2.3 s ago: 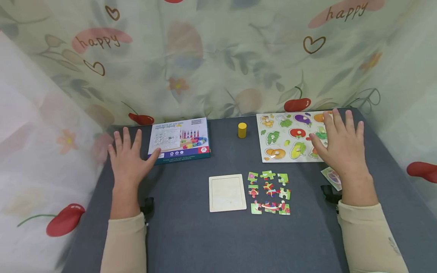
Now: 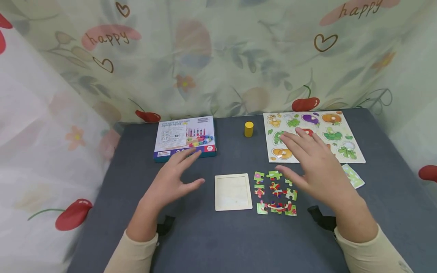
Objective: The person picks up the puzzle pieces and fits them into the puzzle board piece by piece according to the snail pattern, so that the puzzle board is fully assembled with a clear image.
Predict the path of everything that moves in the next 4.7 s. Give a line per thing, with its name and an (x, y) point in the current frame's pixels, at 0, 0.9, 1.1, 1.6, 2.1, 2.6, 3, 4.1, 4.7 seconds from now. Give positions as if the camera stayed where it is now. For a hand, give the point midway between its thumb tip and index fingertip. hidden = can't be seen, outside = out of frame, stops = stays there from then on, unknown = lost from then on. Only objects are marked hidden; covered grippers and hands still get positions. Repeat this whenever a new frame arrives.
green corner puzzle piece with pink flower: (259, 176) (259, 176) (259, 176) (259, 176) (259, 176) (262, 169) (263, 163) (247, 156) (226, 168)
left hand: (203, 166) (218, 181) (220, 184) (219, 191) stops
right hand: (276, 152) (258, 164) (255, 167) (256, 175) (260, 177) (264, 171) (266, 165) (252, 158) (231, 168)

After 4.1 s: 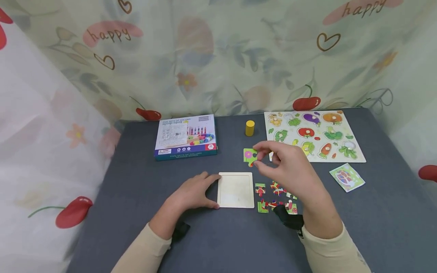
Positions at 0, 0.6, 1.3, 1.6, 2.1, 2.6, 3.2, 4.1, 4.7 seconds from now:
green corner puzzle piece with pink flower: (249, 155) (228, 167) (226, 169) (225, 172) (225, 175) stops
right hand: (254, 157) (233, 167) (229, 169) (228, 170) (228, 173) (229, 176) (228, 180) (230, 171) (243, 162)

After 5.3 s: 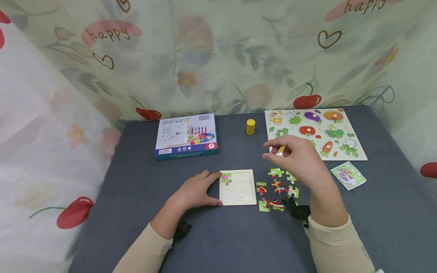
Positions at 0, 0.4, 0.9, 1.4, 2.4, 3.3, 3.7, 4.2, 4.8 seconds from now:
green edge puzzle piece with two side tabs: (277, 172) (277, 172) (277, 172) (277, 172) (276, 172) (282, 158) (283, 152) (280, 152) (263, 158)
right hand: (262, 152) (273, 147) (280, 152) (281, 160) (277, 172) (283, 159) (285, 155) (281, 155) (266, 162)

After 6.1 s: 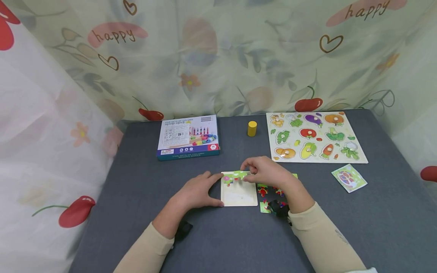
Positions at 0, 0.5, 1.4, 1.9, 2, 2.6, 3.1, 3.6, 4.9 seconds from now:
right hand: (242, 175) (240, 178) (236, 179) (236, 177) (236, 176) (243, 175) (256, 168) (273, 163) (291, 175)

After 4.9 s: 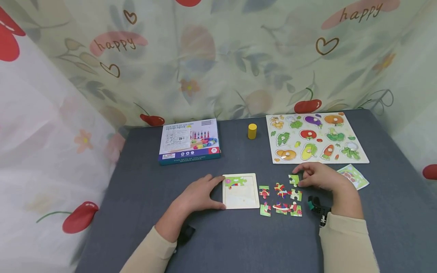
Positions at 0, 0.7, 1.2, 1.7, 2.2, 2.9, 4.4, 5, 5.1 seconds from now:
green corner puzzle piece with white spots: (294, 179) (295, 172) (292, 165) (277, 166) (264, 170) (250, 176) (247, 182) stops
right hand: (293, 176) (293, 171) (291, 165) (276, 167) (264, 170) (251, 175) (247, 179) stops

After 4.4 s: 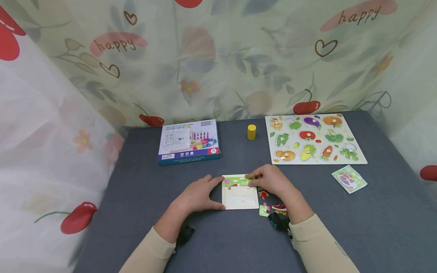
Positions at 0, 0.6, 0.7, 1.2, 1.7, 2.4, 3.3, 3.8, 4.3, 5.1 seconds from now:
red and green edge puzzle piece: (263, 193) (263, 193) (263, 193) (263, 193) (263, 193) (263, 193) (263, 193) (264, 193) (263, 186) (259, 182)
right hand: (246, 179) (246, 181) (247, 181) (248, 182) (249, 176) (260, 172) (264, 189) (264, 189) (264, 183) (257, 178)

